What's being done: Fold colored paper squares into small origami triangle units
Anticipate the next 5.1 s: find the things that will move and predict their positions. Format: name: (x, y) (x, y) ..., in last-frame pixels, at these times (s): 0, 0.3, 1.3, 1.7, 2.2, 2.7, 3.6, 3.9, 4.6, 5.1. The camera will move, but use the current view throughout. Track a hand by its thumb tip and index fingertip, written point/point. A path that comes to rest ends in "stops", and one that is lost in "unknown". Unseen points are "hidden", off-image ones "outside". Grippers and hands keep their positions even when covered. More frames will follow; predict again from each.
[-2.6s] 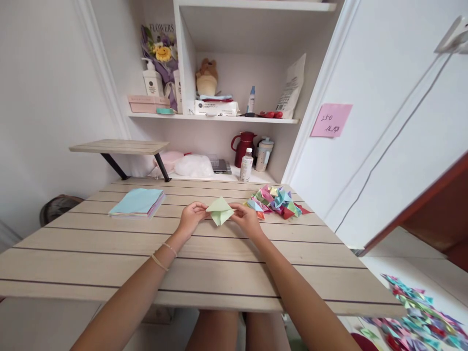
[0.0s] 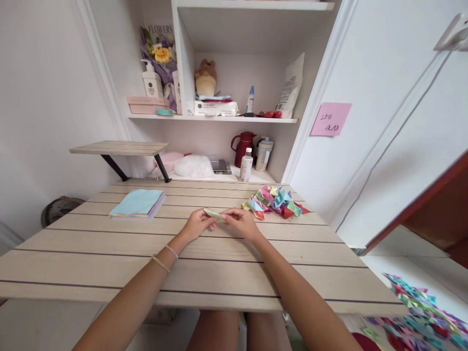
light green origami paper: (214, 214) (220, 218) (222, 220) (221, 218) (224, 217) (223, 217) (218, 205) (221, 212) stops
left hand: (218, 221)/(216, 220) (217, 222)/(215, 216) (220, 222)/(222, 218) (219, 216)/(221, 213) (219, 223)/(224, 213) (218, 218)/(220, 212) (212, 213)/(211, 205) (217, 217)/(217, 209) (215, 213)/(215, 210) (221, 222)/(220, 210)
right hand: (223, 218)/(221, 217) (226, 216)/(221, 216) (226, 223)/(222, 213) (227, 215)/(222, 211) (229, 219)/(223, 208) (226, 219)/(228, 214) (228, 211)/(235, 199) (230, 213)/(227, 209) (228, 213)/(227, 211) (224, 220)/(223, 209)

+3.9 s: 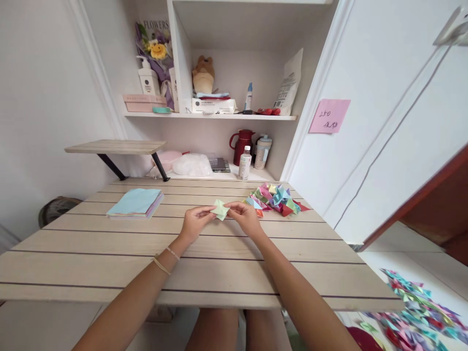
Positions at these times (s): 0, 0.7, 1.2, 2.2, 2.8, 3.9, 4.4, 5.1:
light green origami paper: (219, 211) (219, 216) (220, 213) (222, 210) (218, 210) (216, 221) (220, 215) (221, 217)
right hand: (228, 211)/(225, 208) (226, 211)/(225, 210) (223, 218)/(221, 208) (226, 214)/(223, 204) (224, 212)/(222, 203) (222, 222)/(220, 224) (224, 216)/(225, 214) (225, 217)/(224, 217)

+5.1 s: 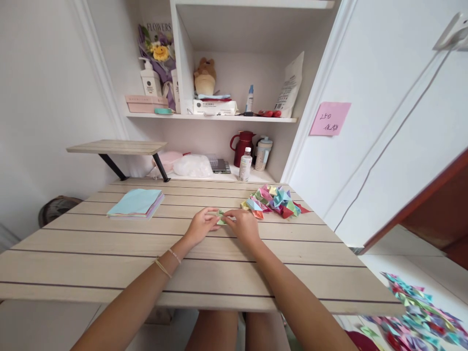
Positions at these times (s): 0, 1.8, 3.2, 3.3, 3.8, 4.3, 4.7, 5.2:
light green origami paper: (221, 218) (278, 192) hidden hidden hidden hidden hidden hidden
light blue origami paper: (135, 202) (157, 186) (220, 209) (220, 202) (207, 202) (217, 212) (221, 206) (221, 212)
left hand: (220, 219)/(218, 212) (162, 194)/(163, 192) (199, 203)/(206, 205) (199, 203)/(210, 206) (201, 206)/(205, 206) (210, 218)/(211, 212) (214, 220)/(215, 220) (220, 226)/(219, 229)
right hand: (225, 218)/(224, 218) (279, 194)/(280, 188) (238, 208)/(231, 203) (237, 209)/(231, 200) (223, 225)/(215, 208) (226, 224)/(217, 217) (222, 224)/(220, 223) (227, 213)/(229, 201)

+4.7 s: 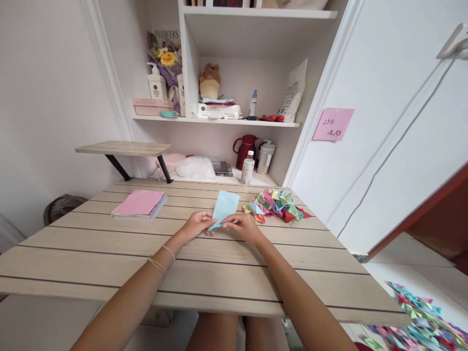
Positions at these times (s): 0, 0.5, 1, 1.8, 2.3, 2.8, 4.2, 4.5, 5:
light blue origami paper: (224, 209) (225, 214) (220, 223) (221, 220) (217, 219) (220, 223) (222, 216) (220, 216) (217, 221)
left hand: (217, 222)/(218, 222) (223, 229)/(221, 231) (210, 213)/(219, 216) (220, 224)/(213, 201) (221, 230)/(209, 200) (222, 230)/(216, 203) (219, 224)/(219, 211) (217, 219)/(217, 219) (219, 220)/(222, 218)
right hand: (225, 226)/(223, 226) (230, 215)/(232, 204) (226, 228)/(222, 223) (227, 219)/(228, 213) (223, 222)/(223, 214) (223, 224)/(218, 214) (227, 224)/(225, 210) (228, 218)/(225, 216) (225, 223)/(222, 216)

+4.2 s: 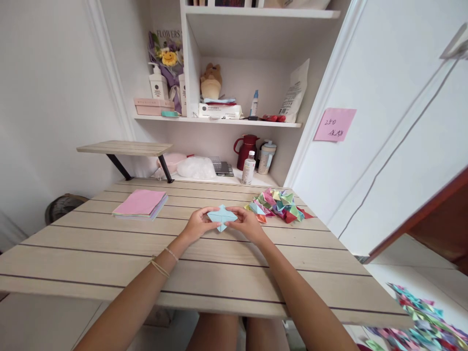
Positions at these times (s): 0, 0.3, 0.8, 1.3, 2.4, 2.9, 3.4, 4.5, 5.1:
left hand: (220, 224)/(219, 211) (218, 219)/(217, 219) (220, 220)/(223, 218) (223, 225)/(224, 220) (218, 217)/(217, 214) (219, 222)/(218, 222) (222, 223)/(225, 217) (222, 223)/(223, 219) (218, 218)/(219, 220)
right hand: (227, 224)/(226, 210) (229, 218)/(226, 216) (226, 223)/(222, 216) (231, 216)/(229, 214) (230, 216)/(227, 211) (226, 221)/(221, 221) (223, 227)/(221, 218) (227, 221)/(224, 221) (227, 222)/(225, 224)

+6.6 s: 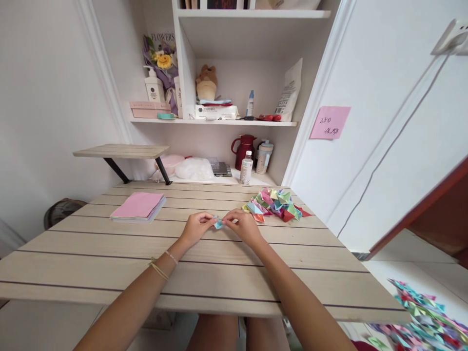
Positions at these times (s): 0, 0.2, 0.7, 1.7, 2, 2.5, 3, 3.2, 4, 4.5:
light blue origami paper: (218, 223) (217, 225) (215, 227) (216, 221) (217, 216) (217, 216) (216, 216) (257, 197) hidden hidden
pink origami paper: (137, 205) (137, 205) (137, 205) (137, 205) (137, 205) (137, 205) (137, 205) (137, 205) (176, 192) (221, 211)
left hand: (217, 221)/(217, 221) (217, 223)/(218, 223) (214, 218)/(213, 218) (217, 221)/(216, 220) (209, 212)/(211, 207) (212, 215)/(212, 203) (207, 211)/(209, 204) (180, 203)/(179, 194) (169, 195)/(170, 193) (206, 214)/(206, 212)
right hand: (224, 222)/(222, 223) (222, 225)/(221, 226) (220, 225)/(218, 226) (220, 225)/(219, 226) (225, 221)/(222, 214) (227, 219)/(222, 215) (232, 216)/(227, 216) (265, 201)/(263, 200) (246, 207)/(246, 198) (234, 212)/(231, 205)

